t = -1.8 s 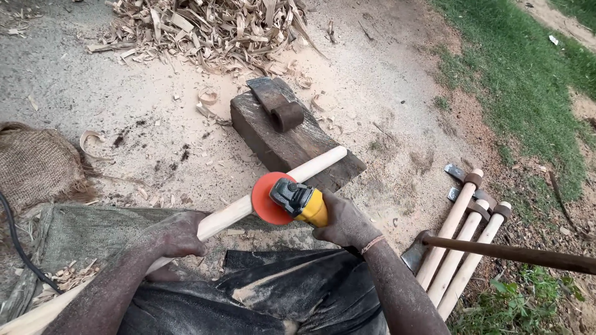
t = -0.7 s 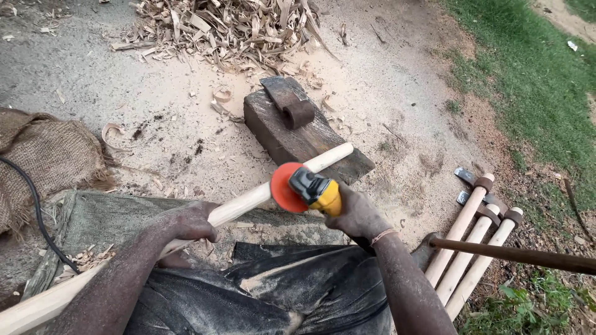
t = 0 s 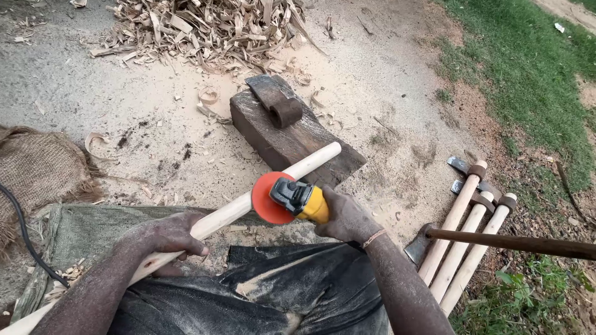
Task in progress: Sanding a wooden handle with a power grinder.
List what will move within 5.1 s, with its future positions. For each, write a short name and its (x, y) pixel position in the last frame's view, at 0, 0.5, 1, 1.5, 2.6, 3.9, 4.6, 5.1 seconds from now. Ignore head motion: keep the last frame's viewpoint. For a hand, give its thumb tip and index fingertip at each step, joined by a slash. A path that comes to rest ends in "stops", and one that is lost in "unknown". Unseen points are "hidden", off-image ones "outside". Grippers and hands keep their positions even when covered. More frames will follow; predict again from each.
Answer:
long pale wooden handle: (199, 230) (200, 232) (202, 227) (201, 228) (205, 227) (201, 225) (220, 224) (227, 231)
yellow angle grinder with orange disc: (312, 206) (320, 202) (340, 189) (353, 176) (358, 181) (338, 188) (324, 201) (336, 196)
left hand: (208, 256)/(206, 221) (209, 256)/(208, 222) (215, 246)/(212, 219) (214, 251)/(212, 219) (219, 250)/(212, 222) (214, 243)/(213, 216) (207, 234)/(205, 227) (212, 244)/(210, 221)
right hand: (319, 232)/(318, 199) (324, 228)/(323, 194) (336, 213)/(346, 189) (346, 197)/(355, 174) (349, 206)/(359, 183) (334, 216)/(341, 187) (329, 228)/(331, 192) (336, 224)/(340, 190)

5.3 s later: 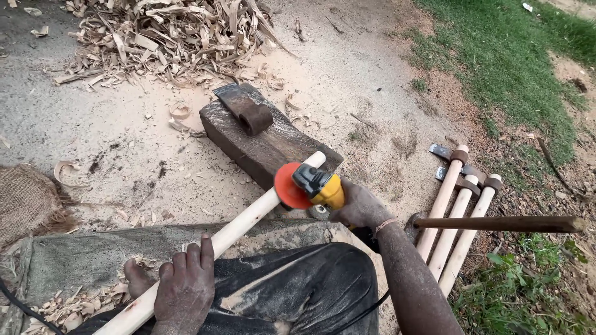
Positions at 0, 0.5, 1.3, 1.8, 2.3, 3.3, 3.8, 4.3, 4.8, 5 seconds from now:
long pale wooden handle: (217, 244) (197, 237) (188, 238) (193, 239) (185, 243) (197, 231) (210, 237) (214, 221) (224, 212) (226, 211)
yellow angle grinder with orange disc: (330, 193) (303, 197) (333, 168) (333, 173) (311, 187) (307, 189) (337, 179) (410, 204) (395, 216) (389, 214)
left hand: (202, 269)/(203, 237) (197, 263)/(198, 234) (203, 250)/(202, 233) (201, 259)/(199, 236) (202, 243)/(200, 239) (198, 238)/(204, 248) (195, 253)/(190, 242) (202, 229)/(204, 220) (216, 225)/(216, 211) (219, 225)/(219, 209)
right hand: (331, 220)/(332, 190) (309, 224)/(307, 190) (328, 195)/(334, 167) (329, 200)/(332, 170) (312, 212)/(311, 184) (314, 218)/(315, 179) (341, 203)/(348, 176) (398, 213)/(405, 201) (394, 223)/(384, 213) (391, 222)/(379, 212)

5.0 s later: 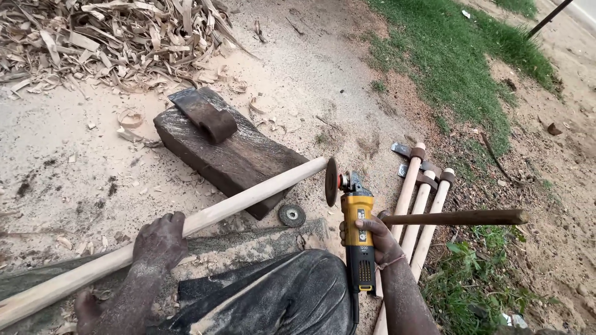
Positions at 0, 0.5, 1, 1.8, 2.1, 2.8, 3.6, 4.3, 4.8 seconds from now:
left hand: (181, 241)/(180, 225) (186, 245)/(186, 229) (195, 237)/(187, 227) (192, 240)/(183, 227) (199, 232)/(188, 214) (195, 235)/(186, 222) (208, 235)/(194, 222) (206, 236)/(195, 226) (203, 238)/(193, 224)
right hand: (359, 222)/(346, 213) (355, 216)/(343, 212) (354, 223)/(339, 218) (351, 212)/(340, 208) (349, 213)/(338, 212) (354, 214)/(342, 209) (352, 212)/(341, 209) (354, 213)/(342, 211) (355, 217)/(346, 214)

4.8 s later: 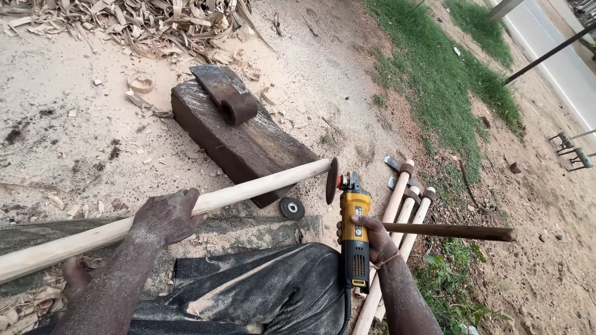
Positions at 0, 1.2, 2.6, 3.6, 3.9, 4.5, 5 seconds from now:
long pale wooden handle: (197, 205) (195, 208) (55, 185) (64, 180) (92, 164) (162, 142) (184, 145)
left hand: (203, 218)/(191, 203) (207, 220)/(201, 204) (73, 203)/(52, 178) (160, 163)/(145, 142) (175, 155)/(165, 135) (220, 122)/(217, 115) (139, 182)/(132, 167)
right hand: (354, 218)/(343, 214) (353, 213)/(343, 210) (350, 215)/(331, 199) stops

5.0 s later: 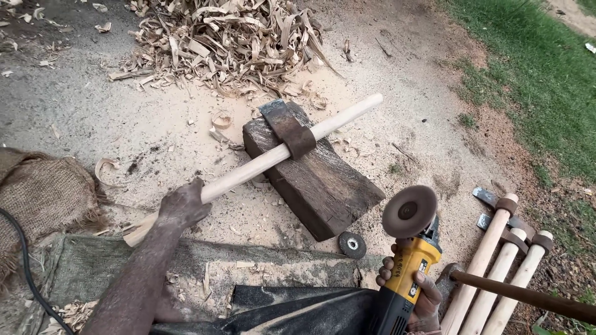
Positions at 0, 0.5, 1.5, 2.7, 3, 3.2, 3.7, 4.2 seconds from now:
long pale wooden handle: (247, 172) (247, 165) (256, 159) (188, 208) (170, 221) (224, 225) (242, 228) (239, 231)
yellow angle grinder with orange disc: (413, 261) (414, 257) (411, 257) (405, 257) (419, 259) (409, 247) (314, 234) (339, 219)
left hand: (206, 206)/(203, 191) (216, 177)/(215, 163) (230, 171)/(229, 162) unknown
right hand: (417, 273)/(395, 245) (417, 270)/(394, 244) (413, 270)/(391, 245) (404, 269)/(388, 245) (411, 272)/(404, 241) (395, 266)/(398, 240) (317, 263)/(327, 223) (333, 249)/(343, 216)

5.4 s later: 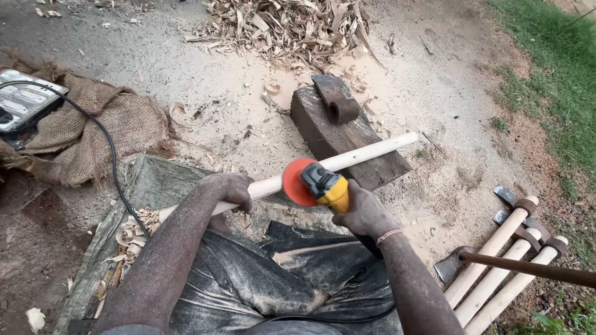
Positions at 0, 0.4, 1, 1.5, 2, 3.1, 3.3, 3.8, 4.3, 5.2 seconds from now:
yellow angle grinder with orange disc: (335, 195) (381, 176) (357, 190) (368, 184) (368, 188) (367, 188) (352, 193) (362, 188) (369, 186) (337, 191)
right hand: (339, 220)/(348, 192) (370, 200)/(384, 180) (353, 214)/(363, 188) (360, 210)/(370, 183) (359, 214)/(367, 186) (360, 215)/(367, 185) (350, 217)/(359, 188) (355, 213)/(364, 183) (356, 211)/(367, 185) (338, 220)/(341, 185)

